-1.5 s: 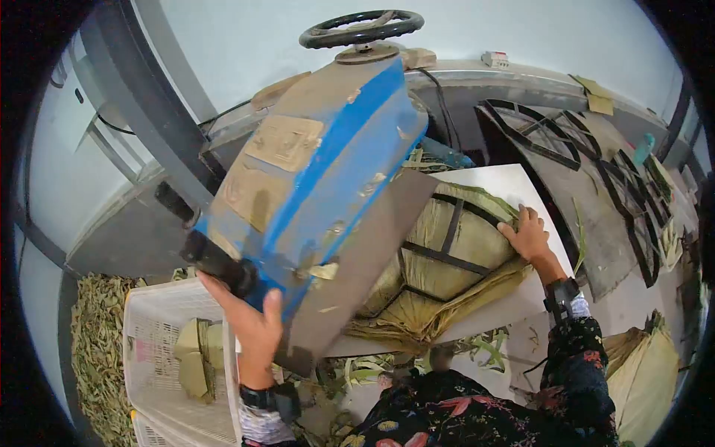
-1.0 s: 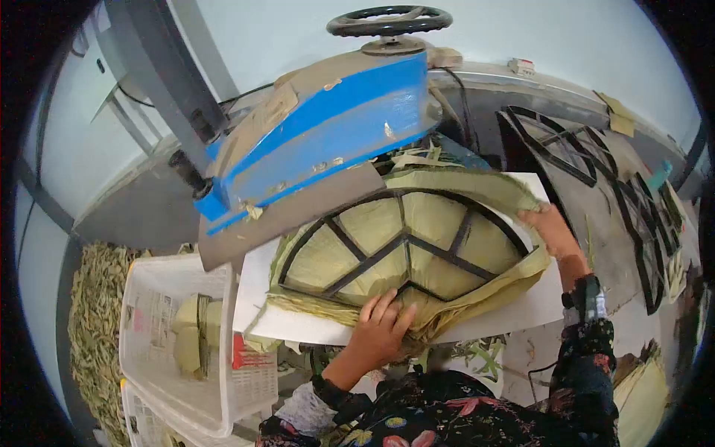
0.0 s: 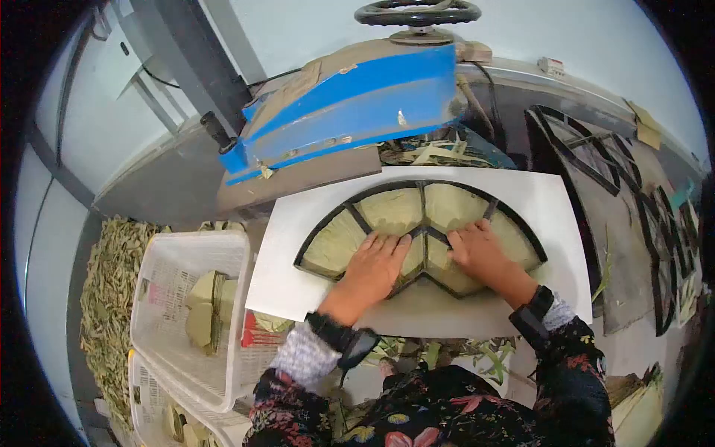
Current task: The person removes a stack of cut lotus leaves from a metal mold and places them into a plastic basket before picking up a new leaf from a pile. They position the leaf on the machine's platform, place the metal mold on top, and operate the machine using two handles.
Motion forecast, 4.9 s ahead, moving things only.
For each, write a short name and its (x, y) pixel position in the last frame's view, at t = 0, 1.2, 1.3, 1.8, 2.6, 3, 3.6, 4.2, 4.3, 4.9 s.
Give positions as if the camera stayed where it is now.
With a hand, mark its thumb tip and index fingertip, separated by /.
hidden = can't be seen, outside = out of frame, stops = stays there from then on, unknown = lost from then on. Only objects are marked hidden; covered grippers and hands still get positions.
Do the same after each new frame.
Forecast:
black fan-shaped metal mold: (422, 231) (589, 248) (601, 251) (617, 241) (620, 250) stops
stack of cut lotus leaves: (422, 240) (443, 267) (439, 270) (427, 263) (366, 284) (230, 314) (204, 335) stops
left hand: (394, 262)/(404, 236) (479, 341)/(494, 308) (476, 339)/(492, 307) (458, 305)/(465, 278) (340, 345)/(345, 334) (206, 352)/(202, 337) (175, 345)/(170, 339) (457, 446)/(466, 438) outside outside
right hand: (455, 254)/(456, 239) (615, 290)/(622, 278) (624, 289)/(631, 280) (625, 265)/(634, 251) (376, 241)/(382, 218) (360, 297)/(354, 273) (373, 293)/(373, 277) outside outside outside

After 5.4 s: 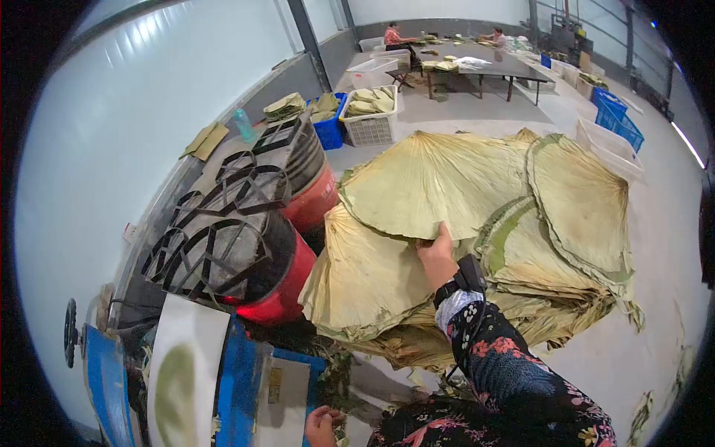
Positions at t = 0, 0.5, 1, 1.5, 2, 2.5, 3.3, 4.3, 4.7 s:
stack of whole lotus leaves: (425, 188) (409, 158) (375, 314) (277, 331) (88, 397) (108, 411) (128, 396) (132, 379) (86, 352)
left hand: (327, 413)/(328, 407) (327, 393)/(326, 386) (250, 311)/(293, 287) (233, 388)/(232, 362) outside/(132, 439) outside outside outside outside/(133, 444)
right hand: (443, 222)/(432, 224) (416, 149)/(417, 147) (445, 240)/(434, 239) (323, 269)/(316, 243) (170, 438)/(156, 419) (150, 404)/(144, 395) (149, 351)/(148, 329) (151, 350)/(153, 330) (103, 389)/(94, 380)

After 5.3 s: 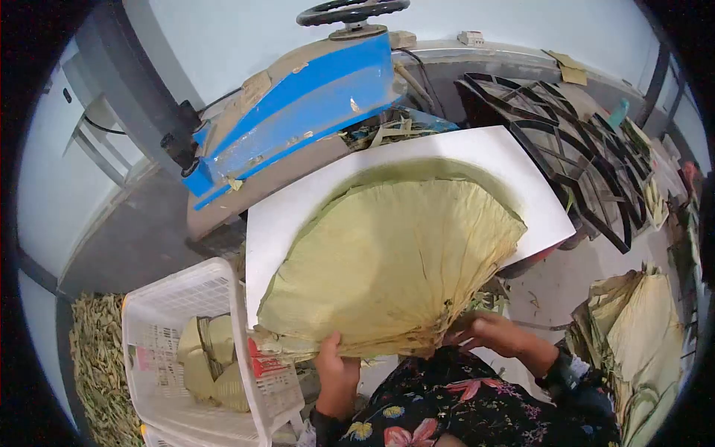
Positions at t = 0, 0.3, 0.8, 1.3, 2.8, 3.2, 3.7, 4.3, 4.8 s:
stack of whole lotus leaves: (385, 268) (394, 281) (434, 166) (443, 170) (436, 176) (467, 210) (420, 188) (404, 213) (429, 200)
left hand: (355, 342)/(347, 331) (349, 363)/(346, 353) (277, 297)/(282, 270) (334, 271)/(321, 258) (332, 273)/(317, 257) (336, 269)/(330, 251) (302, 248)/(305, 239) (381, 255)/(366, 223) (444, 280)/(437, 254)
right hand: (467, 341)/(450, 342) (499, 272)/(480, 265) (543, 192)/(539, 171) (541, 205)/(524, 180) (528, 176)/(516, 157) (547, 190)/(535, 171) (532, 202)/(525, 189) (481, 221)/(485, 215) (574, 187)/(583, 174)

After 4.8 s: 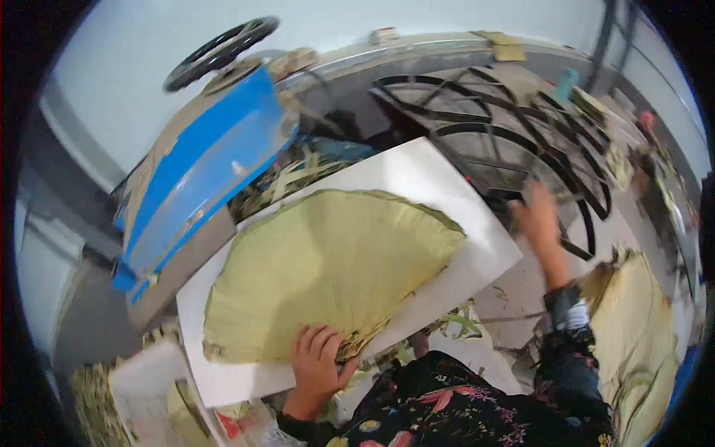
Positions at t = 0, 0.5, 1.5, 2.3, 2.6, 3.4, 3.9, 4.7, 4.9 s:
black fan-shaped metal mold: (520, 179) (496, 169) (308, 267) (311, 257) (308, 252) (300, 269) (293, 276) stops
stack of whole lotus leaves: (324, 274) (309, 282) (292, 297) (320, 279) (322, 277) (294, 297) (289, 313) (286, 322) (285, 322)
left hand: (355, 356)/(339, 336) (360, 360)/(340, 334) (362, 367)/(345, 339) (363, 358)/(342, 331) (361, 355)/(342, 331) (356, 365)/(332, 335) (348, 389)/(340, 378) (326, 375)/(327, 362) (318, 374)/(317, 358)
right hand: (514, 207)/(525, 188) (536, 191)/(536, 180) (338, 262)/(337, 255) (332, 262)/(325, 255) (330, 263)/(323, 257) (324, 288)/(313, 268) (333, 349)/(329, 337) (329, 348)/(325, 340) (328, 341)/(325, 338)

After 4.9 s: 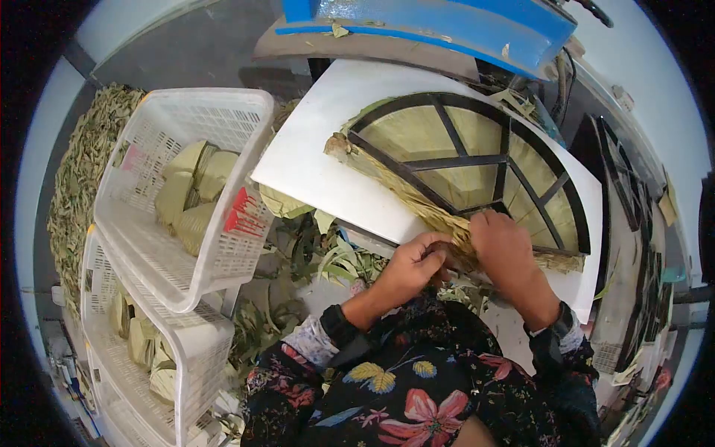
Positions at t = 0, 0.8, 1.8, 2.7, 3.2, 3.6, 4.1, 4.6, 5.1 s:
black fan-shaped metal mold: (492, 162) (492, 159) (501, 144) (493, 156) stops
stack of whole lotus leaves: (464, 186) (463, 183) (478, 176) (469, 174) (469, 176) (463, 179) (462, 179) (461, 181) (510, 182)
left hand: (445, 254)/(450, 240) (453, 231)/(455, 230) (445, 181)/(449, 182) (401, 171)/(403, 169) (397, 180)/(400, 177) (426, 240)/(428, 232) (435, 249)/(438, 240) (440, 248)/(442, 238) (492, 230)/(495, 220)
right hand: (478, 236)/(480, 231) (489, 219)/(491, 218) (509, 195)/(516, 199) (486, 211)/(489, 213) (465, 236)/(474, 225) (472, 234)/(476, 227) (462, 242)/(472, 227) (473, 229)/(477, 223) (498, 274)/(509, 253)

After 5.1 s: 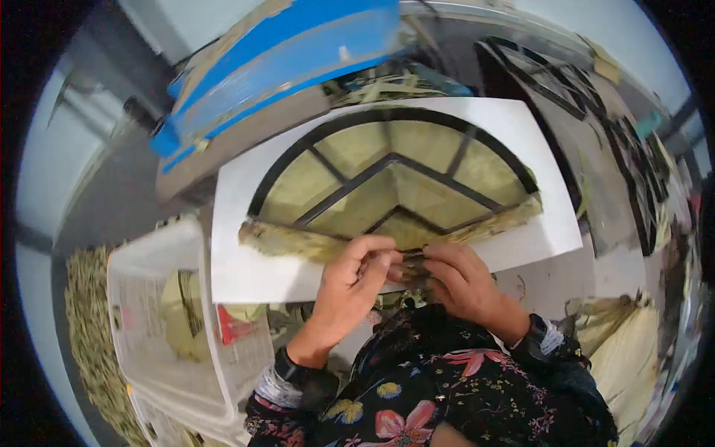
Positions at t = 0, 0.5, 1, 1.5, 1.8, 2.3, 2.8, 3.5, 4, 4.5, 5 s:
blue press swing arm: (279, 73) (279, 73) (279, 73) (279, 73) (279, 73) (279, 73) (279, 73) (279, 73) (286, 68) (285, 75) (287, 129)
stack of whole lotus leaves: (393, 196) (440, 184) (461, 185) (474, 182) (464, 179) (470, 180) (466, 177) (425, 174) (386, 182) (386, 189) (442, 190)
left hand: (392, 260)/(395, 244) (482, 228)/(495, 197) (484, 232)/(495, 203) (488, 212)/(495, 194) (484, 217)/(491, 197) (484, 215)/(491, 193) (482, 215)/(490, 190) (463, 215)/(478, 170) (128, 108)/(125, 115) (131, 114)/(135, 121) (104, 180)/(111, 169)
right hand: (437, 281)/(431, 261) (500, 262)/(506, 240) (499, 260)/(509, 232) (502, 250)/(505, 230) (505, 247)/(506, 232) (505, 248)/(505, 229) (506, 244)/(506, 228) (477, 267)/(483, 235) (409, 292)/(411, 265) (410, 287)/(407, 265) (353, 285)/(351, 223)

